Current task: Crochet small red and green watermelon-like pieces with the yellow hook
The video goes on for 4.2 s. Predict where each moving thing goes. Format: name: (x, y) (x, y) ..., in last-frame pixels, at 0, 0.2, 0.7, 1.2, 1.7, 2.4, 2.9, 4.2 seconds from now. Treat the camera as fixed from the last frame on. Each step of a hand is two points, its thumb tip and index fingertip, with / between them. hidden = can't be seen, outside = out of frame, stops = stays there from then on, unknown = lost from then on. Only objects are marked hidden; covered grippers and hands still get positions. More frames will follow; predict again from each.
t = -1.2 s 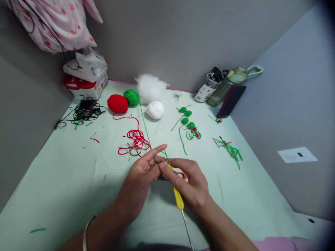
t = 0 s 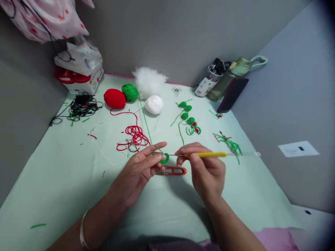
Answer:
yellow-handled crochet hook: (212, 155) (196, 177) (205, 146) (199, 186) (199, 173) (204, 154) (198, 145) (205, 147)
small green crochet piece: (165, 159) (168, 163) (166, 163) (164, 162) (169, 164) (169, 163) (164, 164) (166, 164)
right hand: (186, 156)/(176, 153) (175, 161)/(166, 158) (191, 149)/(184, 154) (174, 166)/(166, 164) (177, 161)/(167, 160) (183, 156)/(177, 156) (190, 146)/(183, 151) (190, 151)/(179, 155)

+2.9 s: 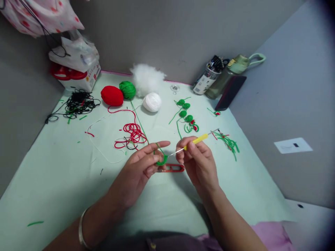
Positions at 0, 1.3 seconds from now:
yellow-handled crochet hook: (197, 141) (204, 143)
left hand: (165, 154)/(170, 144) (165, 151)/(163, 139)

